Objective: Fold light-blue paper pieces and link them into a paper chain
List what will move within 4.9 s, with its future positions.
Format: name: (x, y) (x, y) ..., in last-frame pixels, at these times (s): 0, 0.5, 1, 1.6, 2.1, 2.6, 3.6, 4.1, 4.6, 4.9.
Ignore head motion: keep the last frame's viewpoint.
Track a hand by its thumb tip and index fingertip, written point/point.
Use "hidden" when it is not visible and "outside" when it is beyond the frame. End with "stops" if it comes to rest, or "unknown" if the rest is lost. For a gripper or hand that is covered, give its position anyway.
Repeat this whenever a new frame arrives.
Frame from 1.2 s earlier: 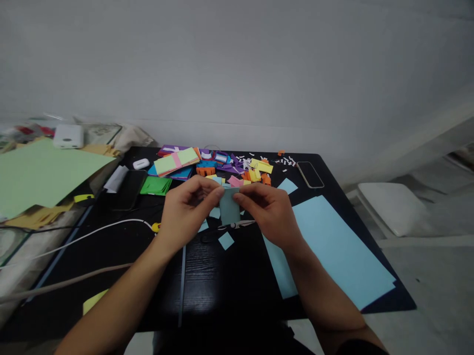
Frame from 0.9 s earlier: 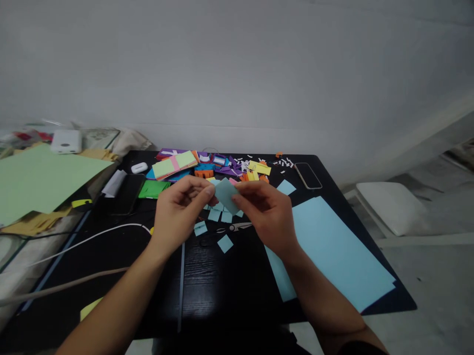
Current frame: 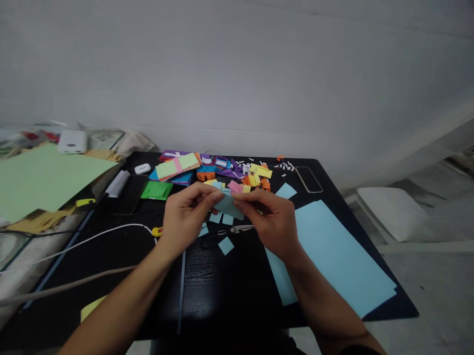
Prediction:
light-blue folded paper strip: (229, 204) (234, 199) (232, 201) (230, 203) (235, 206) (234, 203) (234, 190) (231, 184) (232, 183) (235, 211)
left hand: (221, 193)/(220, 199) (225, 193)/(224, 202) (226, 195)/(218, 213) (219, 188)/(216, 214) (231, 204)/(228, 187) (228, 204)/(225, 188) (224, 199)/(220, 194) (227, 204)/(226, 194) (227, 202)/(223, 185) (224, 202)/(227, 198)
right hand: (235, 202)/(231, 197) (240, 196)/(238, 191) (239, 199)/(236, 188) (235, 205)/(228, 192) (238, 193)/(234, 192) (240, 196)/(236, 187) (237, 197)/(243, 196) (236, 204)/(239, 193) (237, 201)/(241, 185) (241, 199)/(239, 200)

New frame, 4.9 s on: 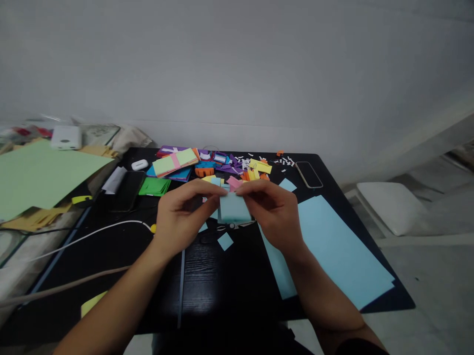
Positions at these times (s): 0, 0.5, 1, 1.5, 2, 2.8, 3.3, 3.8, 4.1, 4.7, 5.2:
light-blue folded paper strip: (233, 207) (228, 214) (224, 217) (224, 216) (229, 212) (234, 204) (231, 207) (229, 189) (229, 186) (230, 183) (230, 198)
left hand: (222, 197)/(225, 193) (219, 201)/(228, 197) (224, 204)/(223, 208) (223, 201)/(223, 204) (217, 197)/(216, 201) (210, 187)/(211, 186) (219, 199)/(226, 188) (224, 195)/(224, 192) (224, 194)/(221, 190) (225, 197)/(226, 188) (225, 197)/(228, 197)
right hand: (239, 194)/(238, 195) (235, 200)/(238, 188) (233, 207)/(236, 193) (232, 205)/(232, 206) (229, 204)/(232, 197) (235, 199)/(239, 189) (238, 194)/(231, 185) (230, 199)/(233, 196) (235, 195)/(239, 189) (233, 198)/(234, 192) (233, 199)/(234, 197)

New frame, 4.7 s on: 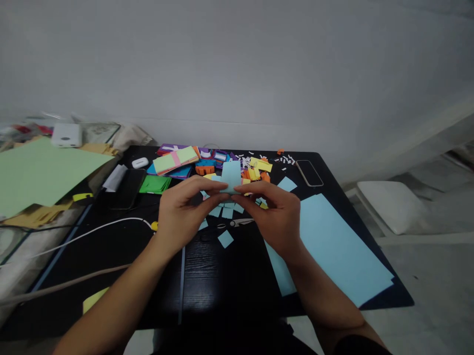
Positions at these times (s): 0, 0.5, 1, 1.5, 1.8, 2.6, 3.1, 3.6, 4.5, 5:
light-blue folded paper strip: (231, 181) (230, 196) (228, 221) (226, 224) (230, 222) (231, 218) (234, 222) (233, 223) (227, 221) (233, 219)
left hand: (225, 196)/(226, 186) (226, 196)/(228, 195) (228, 196)/(226, 197) (227, 195)/(224, 197) (221, 189)/(219, 193) (224, 195)/(222, 193) (228, 199)/(228, 190) (227, 197)/(226, 191) (229, 197)/(228, 192) (229, 201)/(219, 212)
right hand: (234, 197)/(234, 190) (234, 197)/(235, 195) (234, 197)/(238, 195) (232, 198)/(236, 192) (228, 213)/(229, 203) (233, 196)/(237, 188) (234, 196)/(236, 191) (233, 196)/(234, 192) stops

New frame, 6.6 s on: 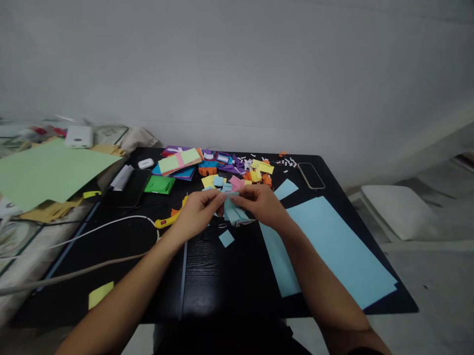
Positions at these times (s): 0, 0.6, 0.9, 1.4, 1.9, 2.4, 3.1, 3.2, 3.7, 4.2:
light-blue folded paper strip: (234, 209) (227, 225) (227, 236) (230, 240) (228, 238) (228, 234) (225, 236) (226, 239) (219, 239) (228, 242)
left hand: (228, 196)/(224, 211) (227, 223)/(223, 228) (225, 221)/(218, 229) (226, 227)/(226, 227) (226, 226)/(227, 225) (225, 225)/(223, 219) (226, 226)/(228, 224) (226, 226)/(229, 225) (219, 225)/(221, 226) (223, 230)/(224, 230)
right hand: (228, 199)/(231, 201) (232, 218)/(230, 222) (226, 231)/(229, 231) (228, 229)/(233, 228) (231, 227)/(233, 224) (230, 227)/(235, 221) (231, 226)/(232, 227) (231, 227)/(232, 228) (238, 226)/(241, 229) (233, 230)/(232, 232)

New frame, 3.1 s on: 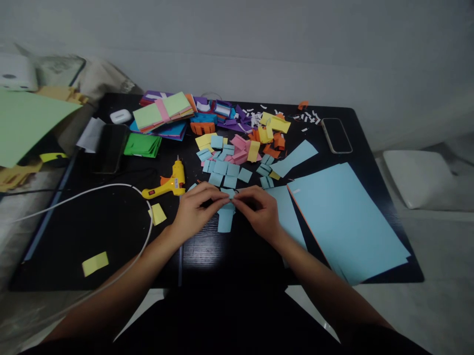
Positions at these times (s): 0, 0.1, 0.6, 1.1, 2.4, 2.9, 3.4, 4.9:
left hand: (227, 200)/(230, 197) (226, 200)/(231, 199) (218, 198)/(221, 200) (223, 204)/(225, 205) (229, 203)/(230, 201) (227, 202)/(230, 201) (222, 202)/(229, 199) (227, 202)/(228, 202)
right hand: (233, 200)/(234, 200) (233, 201)/(234, 202) (242, 200)/(245, 204) (235, 206)/(234, 207) (229, 206)/(239, 189) (230, 203)/(236, 199) (234, 201)/(238, 194) (232, 210)/(234, 205)

